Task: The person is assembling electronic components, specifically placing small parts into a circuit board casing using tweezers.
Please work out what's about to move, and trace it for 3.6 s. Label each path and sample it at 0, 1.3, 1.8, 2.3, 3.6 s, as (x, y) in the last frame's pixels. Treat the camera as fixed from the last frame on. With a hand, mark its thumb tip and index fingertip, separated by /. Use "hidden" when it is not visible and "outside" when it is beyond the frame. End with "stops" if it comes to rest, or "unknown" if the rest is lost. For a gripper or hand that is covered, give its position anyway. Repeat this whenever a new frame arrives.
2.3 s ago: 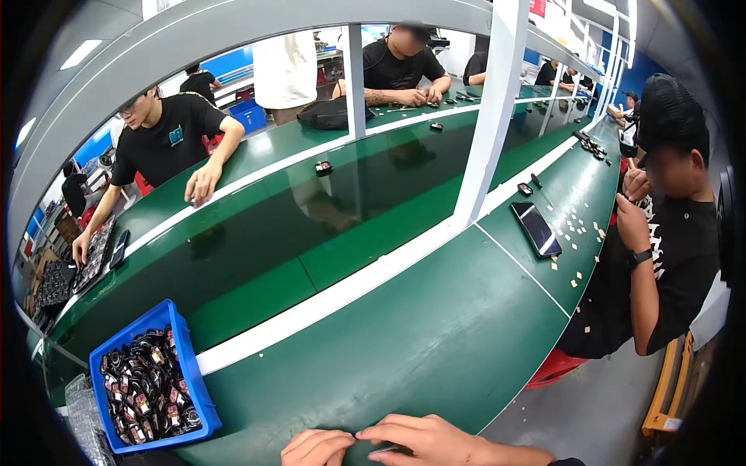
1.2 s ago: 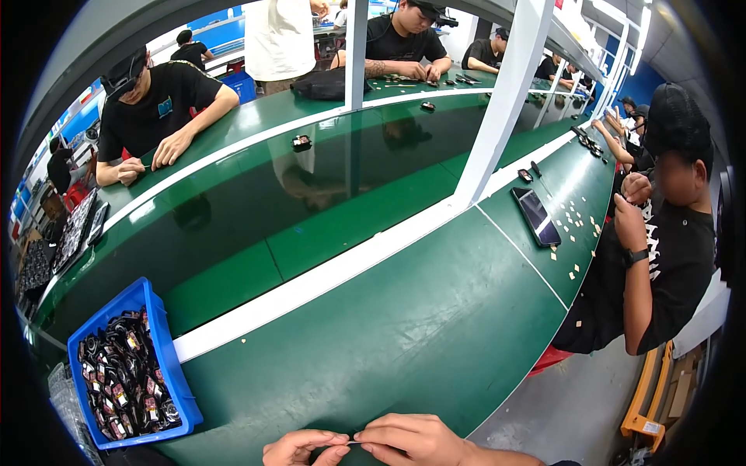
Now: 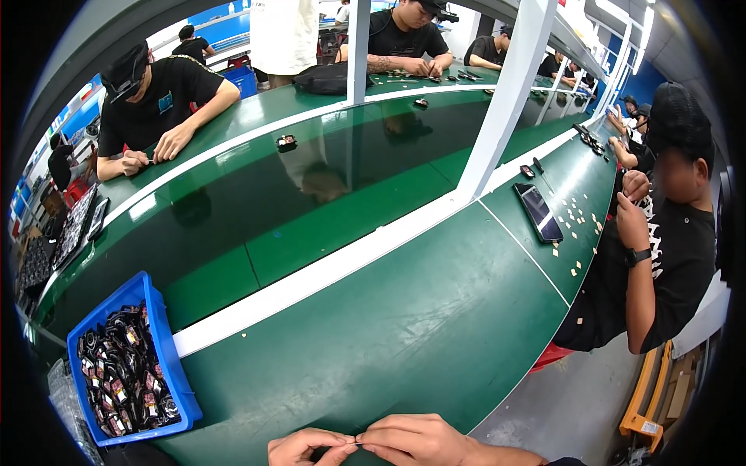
metal tweezers: (356, 443) (355, 445) (360, 437) (361, 438) (339, 428)
left hand: (348, 447)/(340, 439) (351, 448)/(344, 438) (347, 444)/(339, 428) (353, 443)/(345, 428) (337, 436)/(335, 426)
right hand: (370, 447)/(367, 441) (367, 450)/(363, 443) (365, 441)/(364, 432) (365, 441)/(366, 430) (463, 355)/(479, 351)

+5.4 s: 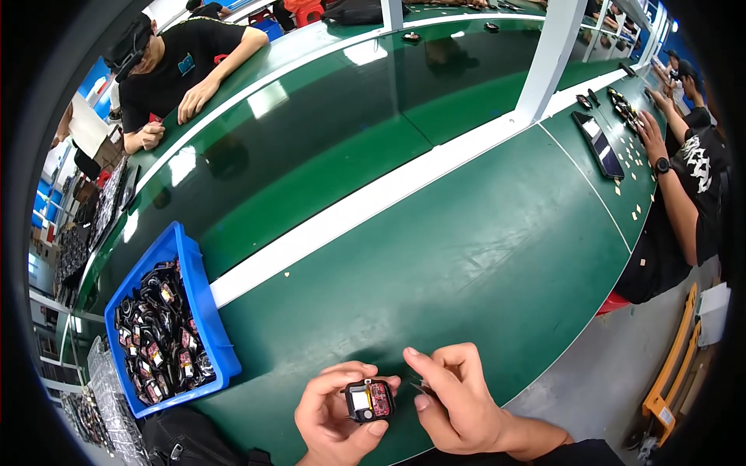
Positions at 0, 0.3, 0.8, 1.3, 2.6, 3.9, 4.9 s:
metal tweezers: (424, 390) (409, 394) (406, 393) (407, 392) (406, 392) (404, 388) (415, 386)
black watch casing with circuit board: (369, 400) (368, 401) (375, 399) (375, 401) (374, 398) (378, 395) (267, 380)
left hand: (386, 428)/(354, 370) (379, 429)/(356, 366) (387, 428)/(360, 365) (391, 430)/(360, 369) (387, 426)/(364, 364) (390, 419)/(357, 364) (288, 405)/(242, 351)
right hand: (409, 404)/(405, 355) (403, 405)/(407, 379) (405, 400)/(411, 386) (409, 395)/(410, 385) (408, 397)/(411, 386) (408, 394)/(412, 385) (417, 392)/(421, 380)

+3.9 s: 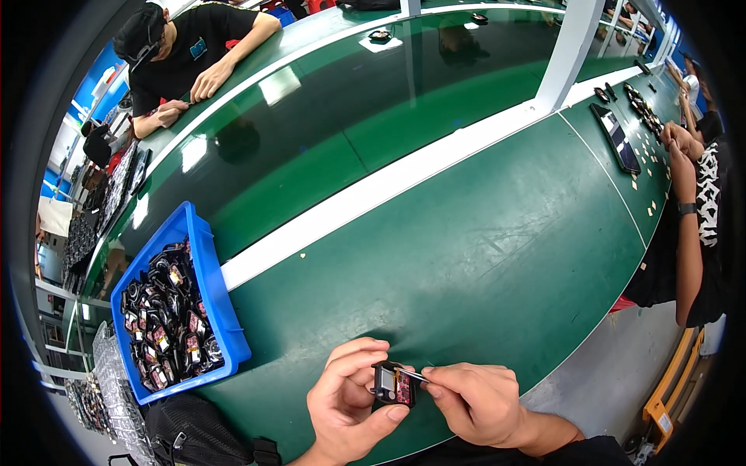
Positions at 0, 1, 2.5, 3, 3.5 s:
metal tweezers: (421, 377) (432, 375) (434, 388) (432, 388) (427, 386)
black watch casing with circuit board: (394, 384) (278, 367) hidden hidden hidden
left hand: (406, 410)/(373, 351) (300, 394)/(253, 335) (433, 399)/(423, 377) (417, 394)/(415, 381) (406, 389)/(410, 377)

